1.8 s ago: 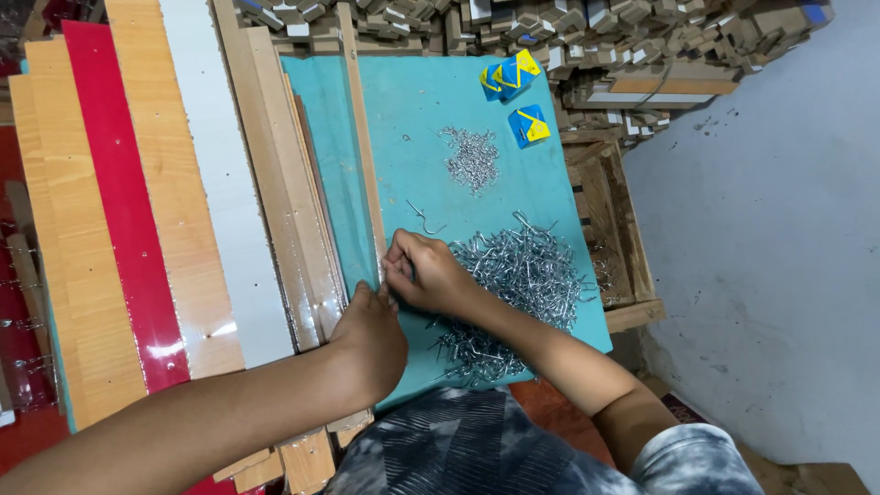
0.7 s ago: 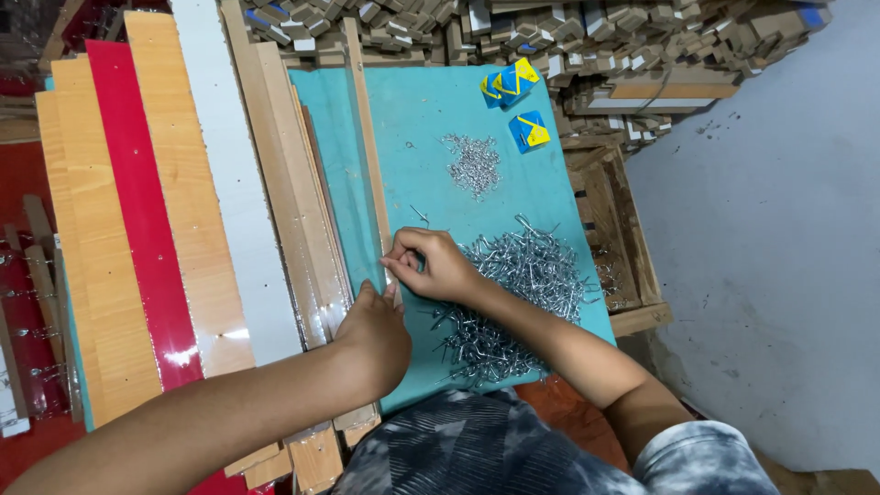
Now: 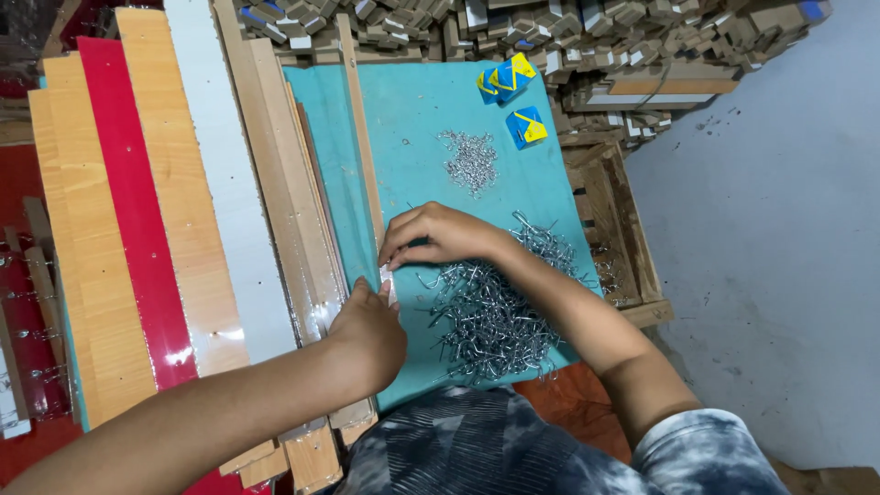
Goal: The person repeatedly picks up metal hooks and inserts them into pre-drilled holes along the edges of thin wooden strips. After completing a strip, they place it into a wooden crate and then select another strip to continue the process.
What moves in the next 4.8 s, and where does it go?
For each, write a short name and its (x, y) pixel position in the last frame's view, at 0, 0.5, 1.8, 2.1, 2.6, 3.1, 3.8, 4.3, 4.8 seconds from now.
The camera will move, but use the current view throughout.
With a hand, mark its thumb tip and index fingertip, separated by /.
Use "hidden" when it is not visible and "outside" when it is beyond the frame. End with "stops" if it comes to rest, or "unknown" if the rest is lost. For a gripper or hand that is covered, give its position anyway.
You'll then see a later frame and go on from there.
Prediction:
left hand: (378, 351)/(390, 323) (395, 349)/(389, 321) (385, 371)/(395, 343) (390, 369)/(396, 342) (379, 376)/(396, 340) (382, 368)/(397, 334) (385, 371)/(394, 335) (399, 361)/(394, 323) (391, 362)/(393, 334)
right hand: (386, 270)/(382, 269) (383, 266)/(394, 265) (382, 268)/(390, 263) (384, 269)/(397, 272) (387, 269)/(375, 266) (382, 269)/(393, 262) (387, 266)/(376, 263) (379, 269)/(396, 254) (384, 260)/(399, 262)

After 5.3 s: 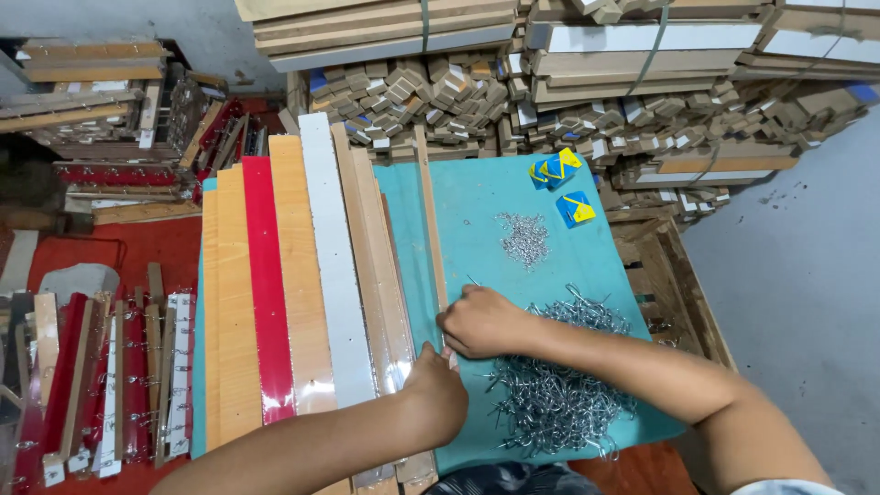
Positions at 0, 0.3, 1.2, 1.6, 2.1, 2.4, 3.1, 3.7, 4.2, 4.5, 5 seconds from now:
metal hook: (473, 281) (473, 281) (473, 281) (473, 281) (473, 281) (473, 281) (473, 281) (473, 281) (472, 283) (464, 290) (458, 322)
left hand: (441, 431)/(452, 399) (441, 425)/(441, 398) (452, 412)/(444, 364) (448, 415)/(443, 363) (440, 416)/(438, 362) (433, 410)/(432, 360) (435, 412)/(433, 360) (441, 425)/(429, 379) (446, 413)/(438, 372) (455, 406)/(471, 356) (442, 399)/(427, 363)
right hand: (447, 333)/(461, 330) (450, 336)/(455, 326) (439, 329)/(448, 325) (440, 330)/(451, 330) (431, 333)/(439, 319) (441, 318)/(444, 325) (435, 316)/(434, 309) (434, 327)/(439, 333) (477, 287)/(491, 278) (471, 300)/(473, 296) (469, 322)/(465, 317)

